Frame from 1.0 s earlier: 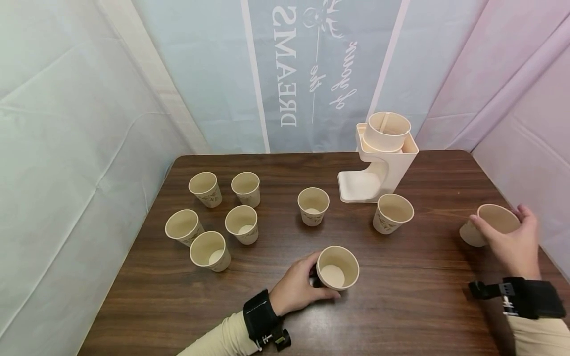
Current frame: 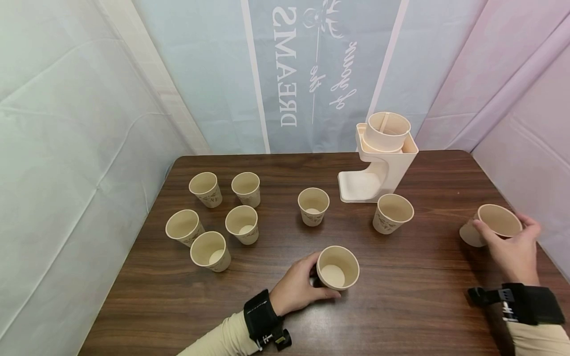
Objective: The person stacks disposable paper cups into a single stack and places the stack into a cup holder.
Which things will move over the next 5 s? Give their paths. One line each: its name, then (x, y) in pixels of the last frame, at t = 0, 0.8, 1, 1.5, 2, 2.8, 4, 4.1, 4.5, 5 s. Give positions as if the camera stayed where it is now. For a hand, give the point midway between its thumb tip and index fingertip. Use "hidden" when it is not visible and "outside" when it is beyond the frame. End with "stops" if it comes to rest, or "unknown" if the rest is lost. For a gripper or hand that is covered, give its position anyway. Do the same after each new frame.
beige paper cup: (490, 224) (491, 222) (491, 220) (486, 215) (477, 211) (437, 215) (361, 250) (358, 252) (348, 261) (345, 263)
right hand: (511, 219) (511, 217) (511, 215) (505, 210) (492, 207) (449, 211) (367, 249) (364, 251) (352, 262) (349, 263)

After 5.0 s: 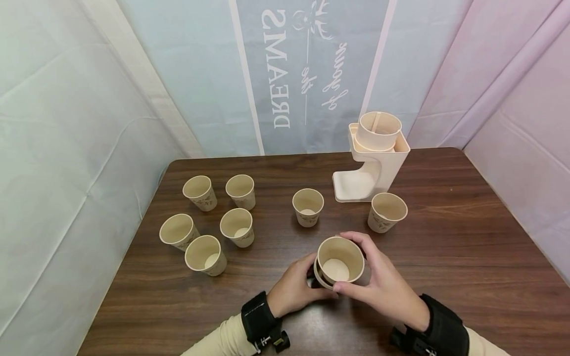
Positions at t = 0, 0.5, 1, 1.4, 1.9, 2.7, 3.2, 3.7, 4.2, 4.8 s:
right hand: (342, 263) (340, 264) (338, 268) (337, 269) (337, 269) (337, 269) (354, 245) (376, 220) (390, 206) (399, 200)

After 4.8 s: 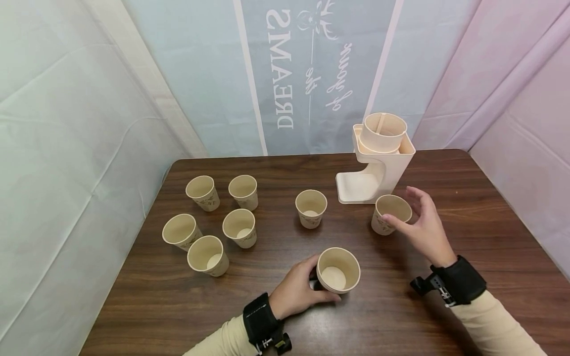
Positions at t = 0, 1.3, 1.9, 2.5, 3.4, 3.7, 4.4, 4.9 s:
beige paper cup: (390, 215) (390, 215) (391, 214) (389, 214) (386, 216) (382, 221) (361, 242) (351, 251)
right hand: (404, 202) (399, 208) (397, 207) (396, 207) (393, 211) (389, 217) (367, 238) (353, 251)

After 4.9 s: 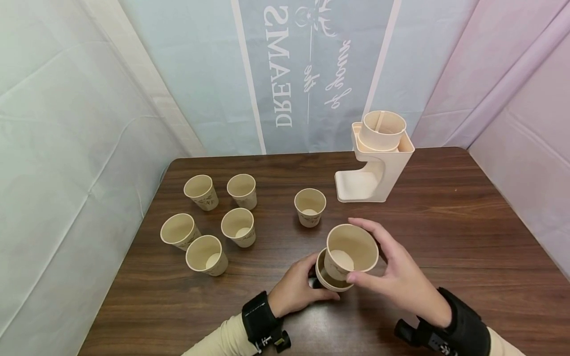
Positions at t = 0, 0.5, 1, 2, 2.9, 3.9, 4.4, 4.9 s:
beige paper cup stack: (333, 274) (333, 278) (333, 278) (334, 278) (336, 273) (336, 272) (337, 272) (342, 265)
beige paper cup: (350, 251) (343, 258) (342, 260) (339, 265) (338, 268) (337, 268) (338, 269) (343, 261)
left hand: (344, 278) (343, 278) (343, 278) (342, 278) (341, 278) (338, 276) (317, 259) (306, 242)
right hand: (353, 251) (345, 259) (343, 260) (341, 267) (339, 269) (339, 267) (341, 271) (346, 266)

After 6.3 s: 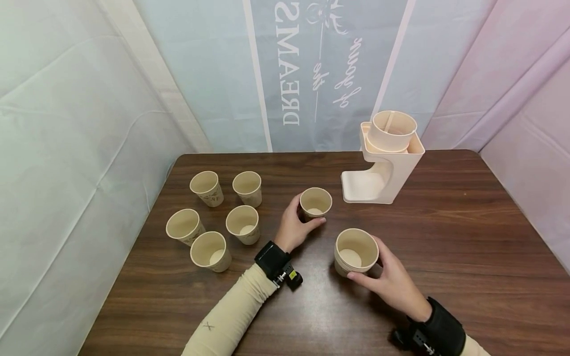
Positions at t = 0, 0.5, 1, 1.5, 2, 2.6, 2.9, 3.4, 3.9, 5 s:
beige paper cup: (314, 206) (315, 208) (313, 210) (318, 206) (329, 206) (351, 219) (356, 227) (361, 236) (361, 244) (358, 249)
left hand: (320, 206) (322, 209) (320, 211) (325, 208) (338, 208) (358, 215) (362, 225) (368, 235) (368, 244) (363, 247)

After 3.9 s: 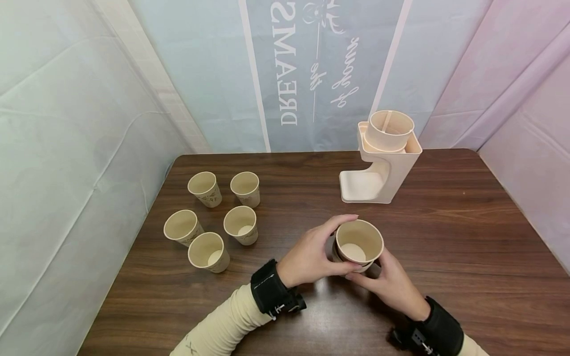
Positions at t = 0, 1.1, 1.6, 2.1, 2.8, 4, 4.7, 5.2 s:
left hand: (365, 244) (360, 248) (358, 248) (358, 248) (335, 228) (211, 241) (217, 246) (215, 247)

